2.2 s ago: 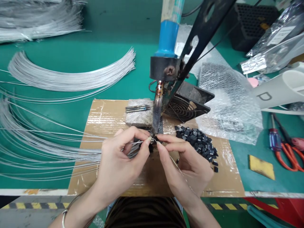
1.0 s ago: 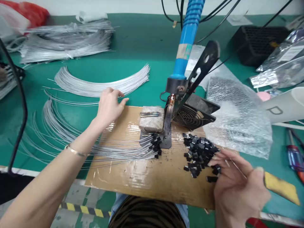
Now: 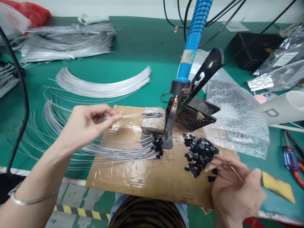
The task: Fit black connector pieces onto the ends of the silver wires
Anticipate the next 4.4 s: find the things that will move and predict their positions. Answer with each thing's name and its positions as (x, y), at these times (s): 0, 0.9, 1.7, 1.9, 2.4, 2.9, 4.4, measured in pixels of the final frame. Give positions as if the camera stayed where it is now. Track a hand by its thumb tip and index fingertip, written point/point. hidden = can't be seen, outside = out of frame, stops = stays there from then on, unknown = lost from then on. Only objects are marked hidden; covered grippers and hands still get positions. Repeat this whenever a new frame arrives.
thin solder wire: (236, 172) (188, 178) (184, 172) (188, 173) (188, 173) (187, 169) (191, 168)
pair of silver wires: (116, 118) (140, 160) (149, 166) (147, 162) (147, 157) (148, 158) (150, 155)
left hand: (120, 119)/(116, 122) (136, 154)/(133, 166) (160, 166)/(158, 174) (160, 161)/(156, 169) (157, 156)/(155, 163) (157, 156)/(154, 164) (157, 154)/(156, 159)
right hand: (254, 170)/(218, 160) (163, 164)/(166, 174) (165, 164)/(167, 176) (170, 160)/(168, 170) (166, 159)/(162, 155) (165, 159)/(162, 159) (171, 154)/(164, 153)

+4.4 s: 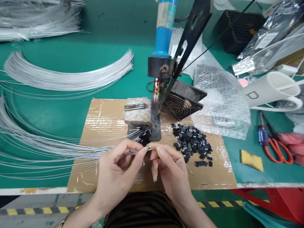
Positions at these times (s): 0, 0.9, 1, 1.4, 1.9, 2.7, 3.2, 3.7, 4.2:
thin solder wire: (178, 161) (176, 161) (177, 161) (176, 161) (178, 162) (178, 165) (214, 167) (196, 157) (197, 160)
left hand: (143, 150)/(142, 156) (144, 152)/(143, 159) (145, 153)/(143, 160) (144, 151)/(143, 156) (145, 152)/(144, 156) (145, 152)/(144, 155) (142, 149)/(141, 149) (142, 150)/(142, 153) (142, 150)/(142, 153)
right hand: (157, 148)/(150, 149) (153, 153)/(151, 156) (154, 153)/(152, 157) (155, 152)/(151, 154) (156, 151)/(152, 153) (159, 151)/(153, 152) (198, 147)/(187, 147) (178, 142)/(176, 142) (177, 142)/(175, 141)

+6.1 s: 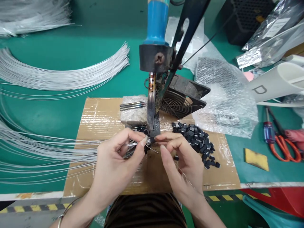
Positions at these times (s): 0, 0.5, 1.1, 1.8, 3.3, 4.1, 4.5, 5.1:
thin solder wire: (178, 168) (178, 161) (179, 159) (179, 160) (178, 162) (177, 163) (176, 164) (175, 166)
pair of silver wires: (133, 144) (133, 139) stops
small black connector piece: (152, 140) (151, 135) stops
left hand: (145, 142)/(145, 146) (143, 137)/(143, 140) stops
right hand: (163, 148)/(166, 158) (162, 144)/(167, 155) (163, 141)/(167, 153) (163, 141)/(167, 152) (161, 143)/(165, 154) (161, 143)/(165, 154) (159, 144)/(164, 155) (158, 145)/(163, 154)

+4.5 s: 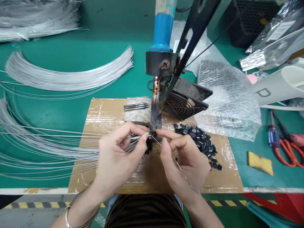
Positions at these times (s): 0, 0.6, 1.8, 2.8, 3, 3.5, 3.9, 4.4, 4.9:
right hand: (162, 145)/(166, 155) (161, 145)/(165, 155) (161, 145)/(164, 153) (160, 144)/(162, 151) (161, 144)/(163, 152) (160, 143)/(162, 151) stops

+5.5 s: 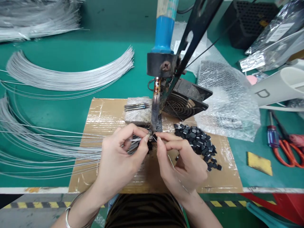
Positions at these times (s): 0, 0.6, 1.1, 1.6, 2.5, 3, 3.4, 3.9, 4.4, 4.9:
thin solder wire: (173, 167) (182, 165) (216, 173) (220, 165) (218, 162) (202, 171) (174, 176) (166, 178) (197, 158) (170, 165)
pair of silver wires: (136, 139) (131, 145) (124, 149) (119, 149) hidden hidden hidden hidden hidden hidden
small black connector piece: (154, 137) (149, 141) (143, 143) (141, 144) hidden hidden hidden hidden hidden hidden
pair of silver wires: hidden hidden hidden hidden (95, 82) (98, 157) (119, 164) (139, 165) (133, 157) (130, 156)
left hand: (145, 138)/(147, 142) (141, 143)/(142, 147) (132, 148)/(134, 150) (128, 142)/(130, 138) (99, 83)/(100, 82) (94, 152)/(89, 160) (116, 161)/(112, 172) (143, 169)/(148, 171) (143, 157)/(142, 162) (143, 153)/(141, 157)
right hand: (160, 143)/(161, 150) (188, 139)/(184, 149) (230, 154)/(204, 160) (228, 156)/(209, 166) (227, 157)/(207, 161) (206, 164)/(189, 171) (153, 166)/(157, 182) (153, 167)/(152, 178) (210, 151)/(182, 154) (154, 153)/(146, 152)

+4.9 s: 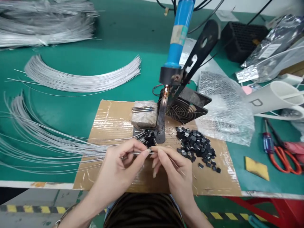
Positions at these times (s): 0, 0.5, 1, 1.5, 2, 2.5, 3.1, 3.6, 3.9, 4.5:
thin solder wire: (174, 163) (177, 166) (178, 163) (179, 165) (179, 167) (181, 166) (181, 166) (181, 164) (182, 163) (181, 168)
pair of silver wires: (137, 153) (138, 154) (139, 157) (140, 156) (141, 157) (140, 156) (142, 156) stops
left hand: (148, 151)/(146, 156) (150, 154)/(148, 160) (150, 157)/(148, 165) (150, 156)/(149, 162) (151, 155)/(151, 162) (151, 152)/(152, 160) (151, 154)/(153, 158) (151, 157)/(152, 162) (151, 156)/(152, 161) (151, 156)/(152, 158)
right hand: (159, 151)/(151, 150) (156, 156)/(152, 155) (158, 156)/(155, 160) (159, 154)/(155, 157) (160, 155)/(157, 155) (165, 152)/(157, 151) (160, 155)/(157, 155) (161, 154)/(159, 158) (162, 156)/(159, 160) (161, 156)/(158, 154)

